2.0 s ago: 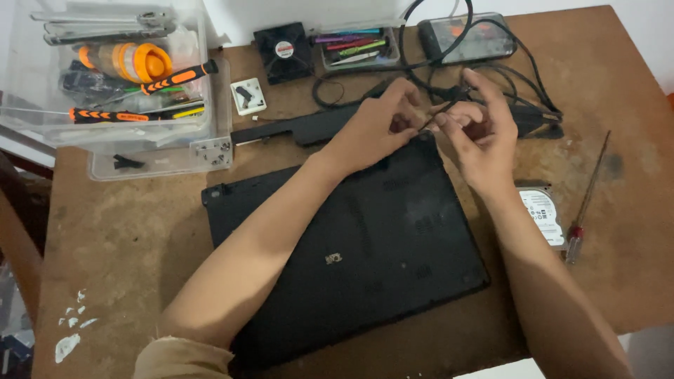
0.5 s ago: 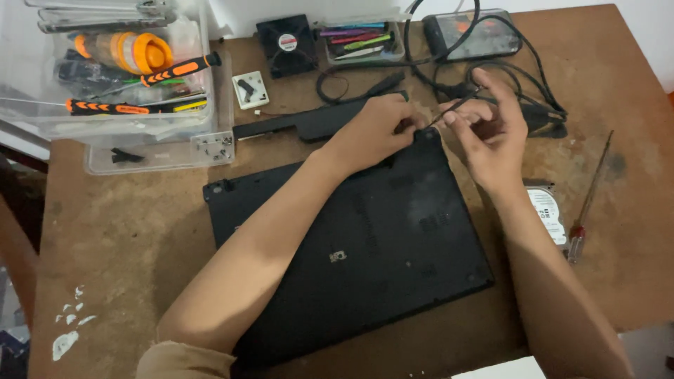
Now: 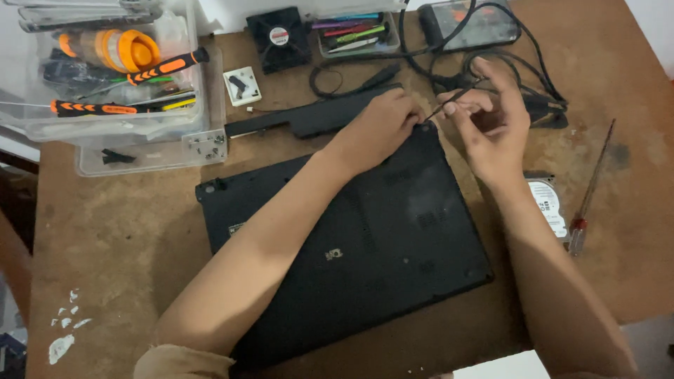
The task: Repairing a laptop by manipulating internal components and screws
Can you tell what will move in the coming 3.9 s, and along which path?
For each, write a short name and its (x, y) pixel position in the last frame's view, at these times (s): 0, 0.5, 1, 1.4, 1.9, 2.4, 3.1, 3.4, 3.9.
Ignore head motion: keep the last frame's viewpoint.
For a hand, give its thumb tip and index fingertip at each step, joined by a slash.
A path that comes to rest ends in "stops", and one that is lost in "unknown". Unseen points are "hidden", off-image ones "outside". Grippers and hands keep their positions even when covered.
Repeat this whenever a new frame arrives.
small dark precision screwdriver: (451, 101) (453, 103) (443, 105) (429, 109) (435, 106) (431, 106) (431, 107) (437, 105) (446, 101)
left hand: (416, 118)/(415, 127) (422, 121)/(428, 122) (411, 119)/(395, 128) (372, 128)/(368, 131) (224, 172)/(234, 162) (169, 152)/(176, 148) (185, 156)/(193, 148) stops
right hand: (450, 104)/(476, 62) (451, 106)/(478, 64) (442, 111)/(463, 73) (426, 119)/(431, 79) (426, 114)/(444, 70) (420, 119)/(435, 79) (430, 117)/(440, 76) (430, 116)/(444, 75) (442, 113)/(462, 69)

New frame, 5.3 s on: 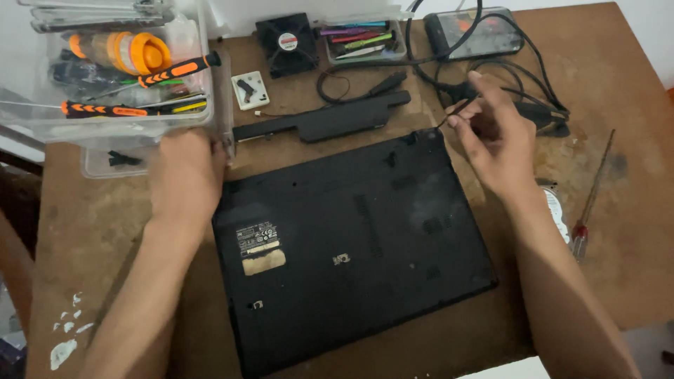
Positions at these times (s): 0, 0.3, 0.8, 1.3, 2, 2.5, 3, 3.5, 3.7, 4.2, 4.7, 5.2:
small dark precision screwdriver: (457, 111) (457, 110) (462, 105) (467, 103) (527, 83) (531, 81) (524, 84) (485, 102) (485, 102) (481, 101) (464, 105) (462, 107)
tiny screw: hidden hidden hidden hidden (324, 170) (439, 125) (444, 125) (444, 129) (443, 128) (442, 126) (445, 123) hidden
left hand: (217, 147)/(209, 153) (216, 147)/(204, 150) (212, 152)/(213, 148) (207, 154)/(207, 149) (319, 169)/(331, 170) (440, 121)/(436, 130) (448, 122)/(448, 125) (447, 122)/(437, 132) (438, 129)/(426, 103) (439, 120)/(428, 137) (443, 121)/(443, 119) (408, 130)/(403, 132)
right hand: (454, 117)/(475, 75) (450, 118)/(466, 73) (457, 114)/(480, 70) (461, 109)/(491, 65) (512, 93)/(565, 45) (515, 91)/(567, 42) (506, 95)/(552, 47) (479, 109)/(511, 59) (476, 109)/(512, 60) (473, 107)/(507, 60) (460, 118)/(480, 77) (456, 115)/(479, 72)

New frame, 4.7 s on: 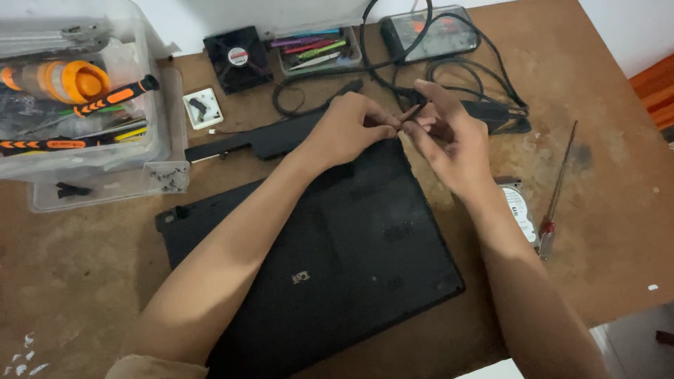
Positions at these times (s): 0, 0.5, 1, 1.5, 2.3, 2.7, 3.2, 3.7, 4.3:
small dark precision screwdriver: (413, 111) (409, 113) (410, 113) (405, 120) stops
left hand: (395, 128)/(397, 125) (361, 140)/(357, 141) (219, 188)/(224, 175) (132, 194)/(137, 187) (138, 189)/(141, 180) (138, 189)/(144, 181) (143, 188)/(145, 179) (171, 173)/(153, 183) (173, 174)/(166, 173)
right hand: (411, 123)/(423, 82) (406, 122)/(420, 78) (396, 122)/(414, 79) (399, 124)/(419, 81) (397, 120)/(421, 79) (394, 125)/(422, 84) stops

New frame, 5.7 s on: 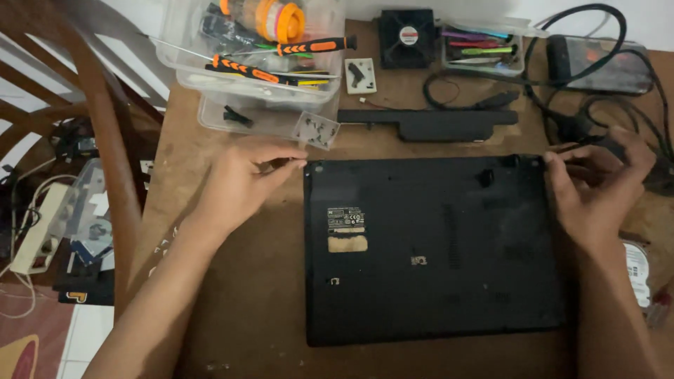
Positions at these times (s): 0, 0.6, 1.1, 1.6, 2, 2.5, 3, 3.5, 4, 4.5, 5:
small dark precision screwdriver: (571, 147) (570, 146) (574, 147) (575, 149) (573, 150) (574, 148) (579, 148) (569, 150) (574, 155) (581, 153) (418, 140)
left hand: (301, 164)/(306, 156) (309, 168)/(311, 155) (302, 166)/(315, 163) (309, 164)/(308, 162) (312, 165)/(308, 163) (295, 167)/(312, 166) (298, 163)/(322, 167) (294, 165)/(318, 167) (292, 164)/(318, 164) (300, 167)/(318, 164) (303, 168)/(310, 169)
right hand: (551, 156)/(608, 133) (559, 156)/(610, 136) (562, 154)/(612, 133) (563, 162)/(615, 133) (561, 157)/(612, 133) (560, 157)/(611, 133) (562, 157)/(608, 133) (553, 158)/(599, 134) (554, 160)/(607, 139) (560, 154)/(622, 142) (397, 163)/(419, 147)

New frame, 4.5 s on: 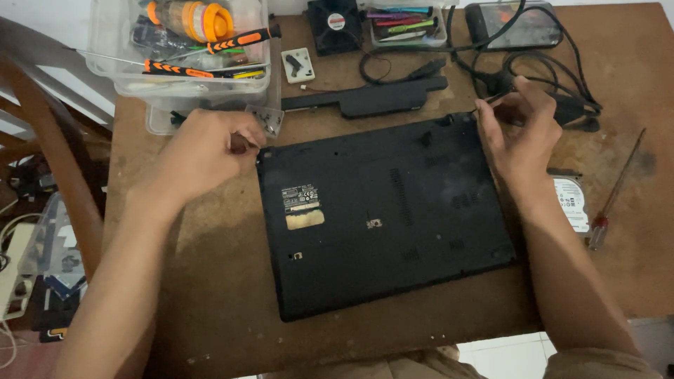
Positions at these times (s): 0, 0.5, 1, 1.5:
small dark precision screwdriver: (494, 99) (341, 106) (272, 112) (266, 121)
left hand: (245, 154)/(263, 148) (249, 154)/(254, 154) (247, 155)/(244, 139) (250, 153)/(239, 125)
right hand: (479, 105)/(521, 81) (327, 130)/(343, 112) (261, 128)/(284, 85) (260, 133)/(277, 94)

